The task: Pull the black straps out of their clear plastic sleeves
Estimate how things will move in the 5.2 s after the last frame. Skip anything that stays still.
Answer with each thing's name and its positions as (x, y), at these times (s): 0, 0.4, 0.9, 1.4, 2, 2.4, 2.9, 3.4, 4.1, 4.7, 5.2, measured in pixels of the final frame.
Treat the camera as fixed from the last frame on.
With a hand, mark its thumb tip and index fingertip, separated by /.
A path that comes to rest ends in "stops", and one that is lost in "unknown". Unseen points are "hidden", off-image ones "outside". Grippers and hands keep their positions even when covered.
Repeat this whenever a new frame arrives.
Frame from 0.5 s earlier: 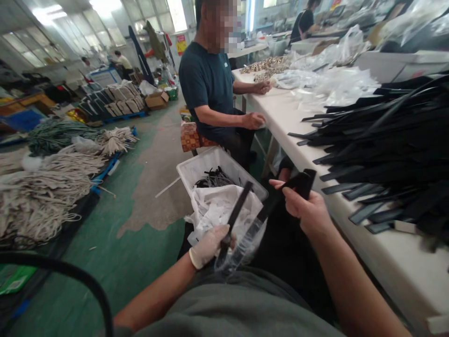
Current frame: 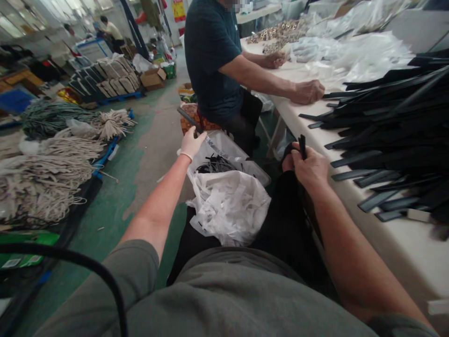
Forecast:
black strap: (302, 150) (284, 197) (250, 195) (240, 188) (242, 204) (239, 208) (242, 214) (235, 207) (184, 206) (209, 218) (208, 217)
black strap: hidden hidden hidden hidden hidden (252, 208) (263, 219) (250, 206) (225, 212) (236, 213) (225, 213)
clear plastic sleeve: hidden (241, 198) (235, 200) (229, 207) (230, 206) (218, 196) (219, 195) (219, 191) (120, 196) (176, 216) (193, 214)
right hand: (292, 152)/(292, 146) (271, 198)/(264, 200) (242, 197)/(238, 207) (229, 196)/(231, 198) (226, 216)/(229, 220) (243, 213)/(244, 221) (249, 223)/(255, 234) (243, 214)/(247, 226) (216, 218)/(227, 231) (225, 220)/(239, 231) (225, 219)/(238, 230)

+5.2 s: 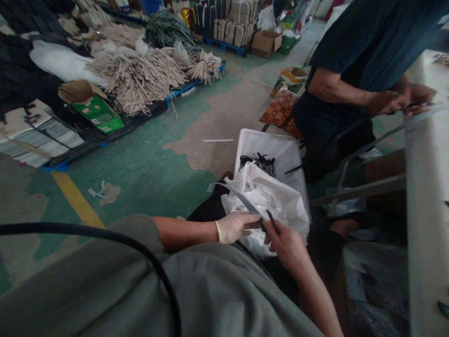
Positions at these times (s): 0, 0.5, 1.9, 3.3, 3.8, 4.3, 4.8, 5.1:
black strap: (253, 211) (263, 222) (252, 258) hidden hidden hidden hidden hidden
black strap: (272, 222) (293, 230) (369, 238) outside outside hidden (318, 241) (313, 228)
clear plastic sleeve: (240, 197) (239, 195) (252, 258) hidden hidden hidden hidden hidden
clear plastic sleeve: hidden hidden hidden hidden hidden hidden (299, 215) (296, 226)
left hand: (257, 211)/(258, 213) (257, 210)/(257, 211) (284, 228)/(284, 234) (283, 161)/(283, 157) (256, 196)/(252, 193) (282, 216)/(270, 213) (298, 219)/(302, 218) (284, 240)/(292, 238)
right hand: (269, 227)/(273, 245) (278, 225)/(271, 225) (342, 234)/(327, 228) outside/(395, 261) unknown

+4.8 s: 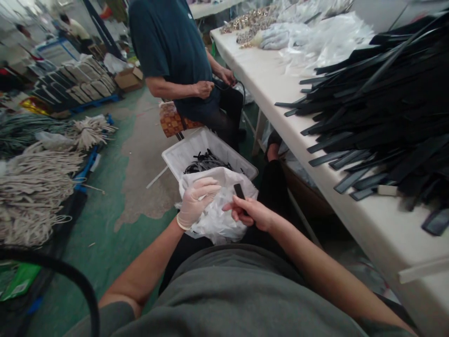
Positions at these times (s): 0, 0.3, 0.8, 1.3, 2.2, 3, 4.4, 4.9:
black strap: (240, 194) (226, 191) (223, 199) (244, 202) (213, 217) (196, 214) (204, 215) (185, 215)
clear plastic sleeve: (216, 190) (216, 202) (218, 218) (125, 182) (182, 212) (160, 218) (160, 216) (170, 212)
left hand: (217, 194)/(220, 190) (215, 222)/(220, 213) (227, 227)/(228, 232) (35, 132)/(45, 129) (206, 207)/(207, 211) (193, 211)/(198, 213) (176, 206)/(178, 208) (193, 210)/(198, 209)
right hand: (233, 194)/(228, 209) (213, 200)/(217, 207) (215, 210)/(217, 214) (235, 202)/(233, 217) (204, 222)/(213, 240) (208, 216)/(203, 201) (225, 239)/(214, 229) (208, 219)/(195, 226)

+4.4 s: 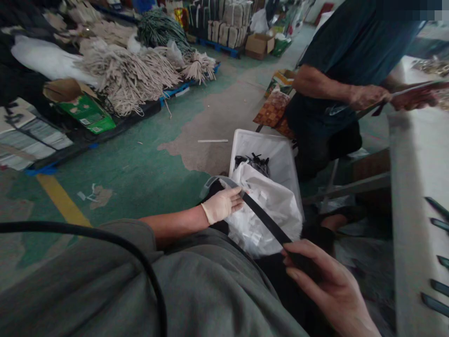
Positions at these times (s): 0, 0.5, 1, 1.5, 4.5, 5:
black strap: (270, 223) (253, 205) (266, 250) (249, 264) hidden hidden
clear plastic sleeve: (224, 183) (239, 190) (260, 242) (249, 264) hidden hidden
left hand: (243, 188)/(242, 191) (259, 207)/(262, 211) (214, 169)/(220, 168) (273, 242)/(269, 246) unknown
right hand: (285, 265)/(281, 247) (275, 232)/(263, 225) (354, 304)/(338, 297) (335, 222)/(318, 215) unknown

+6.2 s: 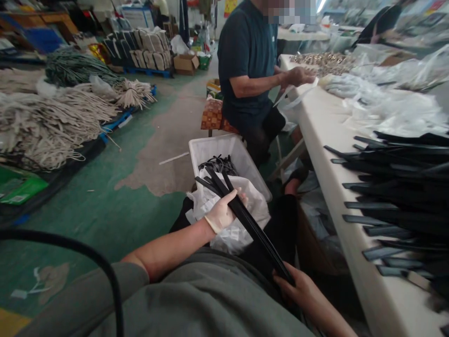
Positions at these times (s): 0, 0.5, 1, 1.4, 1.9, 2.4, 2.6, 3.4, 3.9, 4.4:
bunch of black straps: (246, 217) (249, 212) (255, 216) (271, 225) (268, 229) (289, 230) (284, 230) (273, 210) (283, 189) (336, 176)
clear plastic sleeve: hidden hidden hidden hidden hidden hidden hidden (236, 198) (256, 209) (272, 198)
left hand: (238, 192)/(240, 191) (271, 239)/(275, 238) (258, 223)/(256, 225) (258, 216)/(256, 223) (260, 239)/(255, 251) (222, 201)/(213, 201) (222, 196)/(214, 196) (238, 198)/(234, 198) (257, 214)/(253, 211) (246, 221)/(248, 224)
right hand: (272, 278)/(272, 279) (253, 244)/(246, 248) (256, 243)/(244, 241) (262, 241)/(253, 252) (264, 240)/(263, 251) (278, 234)/(273, 240) (273, 233)/(270, 238) (261, 217)/(256, 219) (267, 200)/(262, 202) (308, 177)/(308, 183)

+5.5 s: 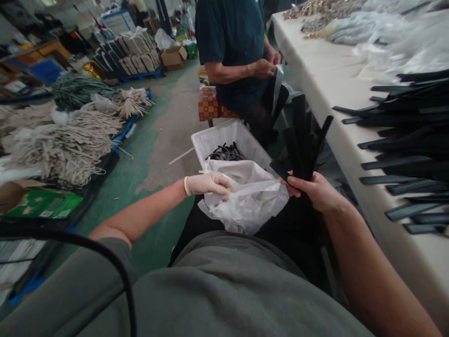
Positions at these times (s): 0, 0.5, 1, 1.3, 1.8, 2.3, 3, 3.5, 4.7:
bunch of black straps: (302, 159) (296, 155) (292, 184) (258, 193) (249, 195) (250, 196) (247, 194) (240, 198) (235, 190)
clear plastic sleeve: (253, 188) (233, 194) (141, 152) (182, 188) (203, 198) (203, 199) (206, 197) (206, 195) (201, 190)
left hand: (230, 196)/(234, 194) (221, 210)/(218, 207) (133, 158)/(139, 157) (207, 191)/(209, 193) (217, 197)/(217, 197) (220, 197)/(219, 198) (222, 194)/(220, 197) (223, 195)/(219, 199) (218, 195)/(217, 196)
right hand: (285, 178)/(289, 186) (279, 177)/(280, 182) (277, 196)/(279, 206) (251, 210)/(257, 222) (246, 212)/(251, 222) (246, 211)/(251, 221) (245, 209)/(249, 216) (244, 211)/(245, 216) (240, 203)/(246, 210)

